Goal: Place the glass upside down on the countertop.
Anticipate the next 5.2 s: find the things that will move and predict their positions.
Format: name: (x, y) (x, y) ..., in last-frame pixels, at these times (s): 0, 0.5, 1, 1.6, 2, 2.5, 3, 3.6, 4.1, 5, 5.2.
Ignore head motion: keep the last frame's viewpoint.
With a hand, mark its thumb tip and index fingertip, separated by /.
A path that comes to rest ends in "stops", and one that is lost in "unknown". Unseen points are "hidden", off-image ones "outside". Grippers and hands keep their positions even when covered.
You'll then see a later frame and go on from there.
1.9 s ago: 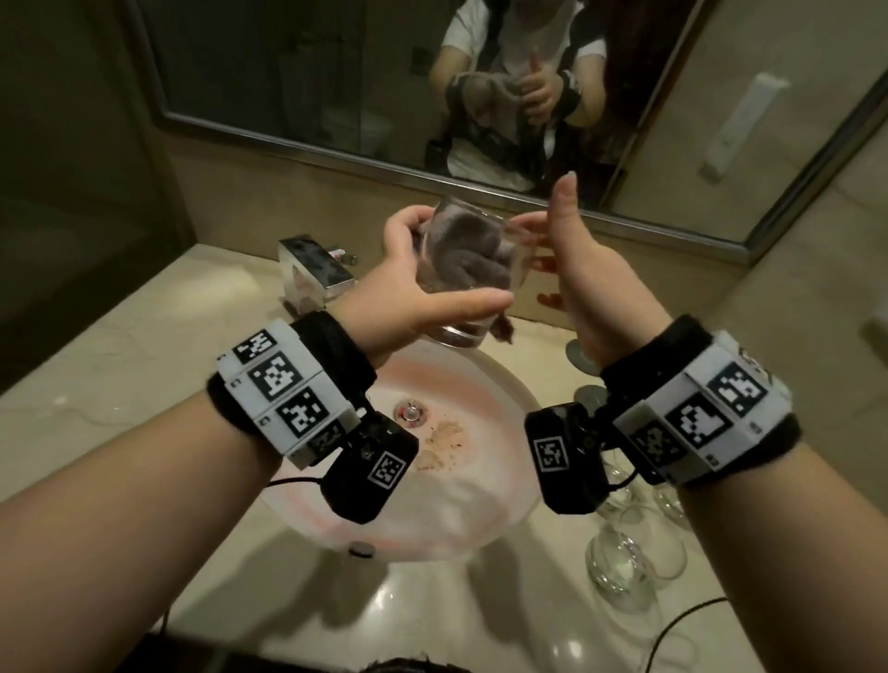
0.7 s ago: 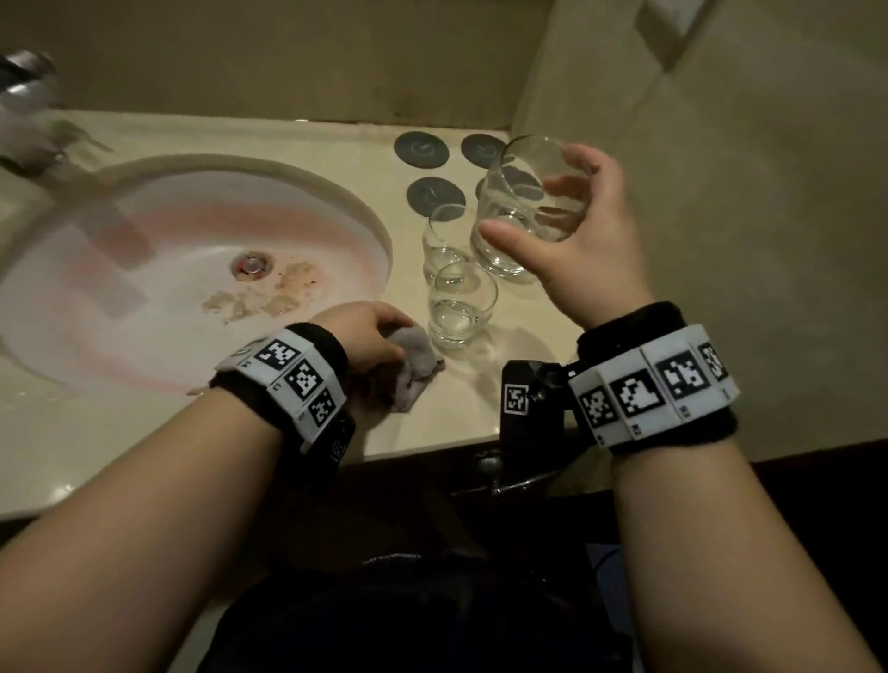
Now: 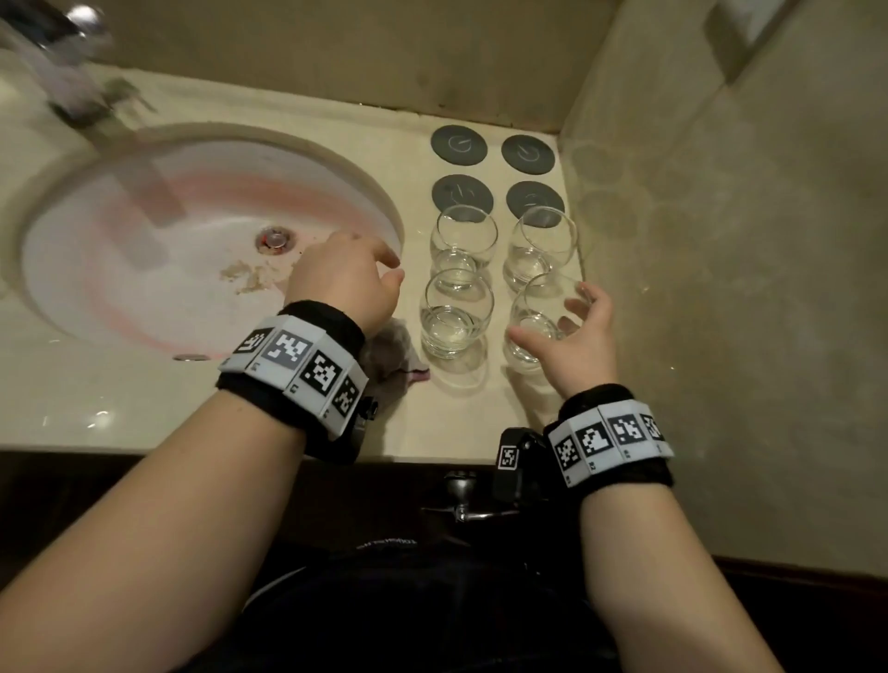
clear drinking glass: (462, 244) (462, 244) (466, 243) (457, 123) (458, 52) (468, 108) stops
clear drinking glass: (455, 312) (455, 312) (455, 312) (455, 312) (455, 312) (455, 312) (455, 312) (454, 314) (478, 215) (543, 101) (535, 112)
left hand: (398, 260)/(393, 253) (408, 250)/(409, 252) (450, 247)/(477, 233) (433, 115)/(422, 128) (425, 67)/(432, 68) (399, 121)/(405, 119) (402, 137)/(408, 136) (461, 299)/(478, 288) (456, 190)/(490, 187) (453, 140)/(452, 135) (458, 143)/(462, 145)
right hand: (513, 325)/(579, 279) (510, 326)/(571, 282) (538, 279)/(622, 216) (501, 93)/(547, 77) (463, 33)/(489, 21) (458, 99)/(484, 65) (448, 114)/(467, 68) (477, 134)/(491, 107) (490, 125)/(504, 142) (539, 97)/(569, 56) (538, 108)/(556, 68)

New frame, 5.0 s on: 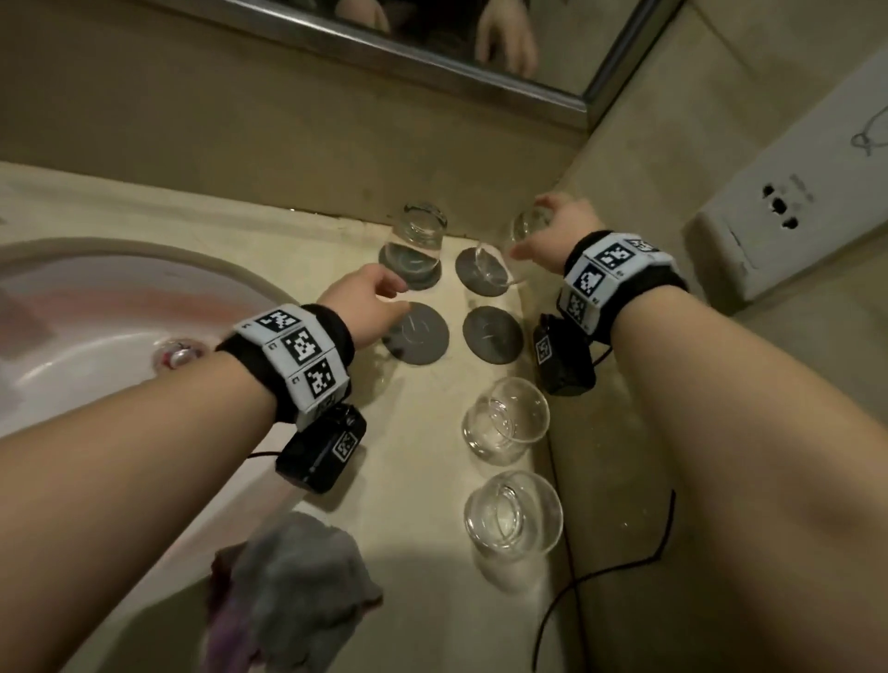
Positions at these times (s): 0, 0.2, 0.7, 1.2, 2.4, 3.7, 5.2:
clear drinking glass: (513, 515) (513, 515) (513, 515) (513, 515) (513, 515) (513, 515) (486, 301)
clear drinking glass: (508, 250) (495, 246) (486, 253) (496, 251) hidden (497, 259) (497, 259)
clear drinking glass: (506, 419) (506, 419) (506, 419) (508, 418) (453, 288) (423, 315) (423, 315)
left hand: (409, 298)/(407, 285) (413, 296)/(418, 294) (414, 304)/(420, 305) (490, 428)/(511, 404) (383, 325)/(380, 311) (462, 465)/(489, 433) (465, 344)/(455, 282)
right hand: (504, 249)/(534, 201) (500, 245)/(517, 200) (493, 252)/(500, 213) (498, 261)/(526, 202) (446, 296)/(465, 249) (444, 309)/(452, 252) (495, 266)/(523, 262)

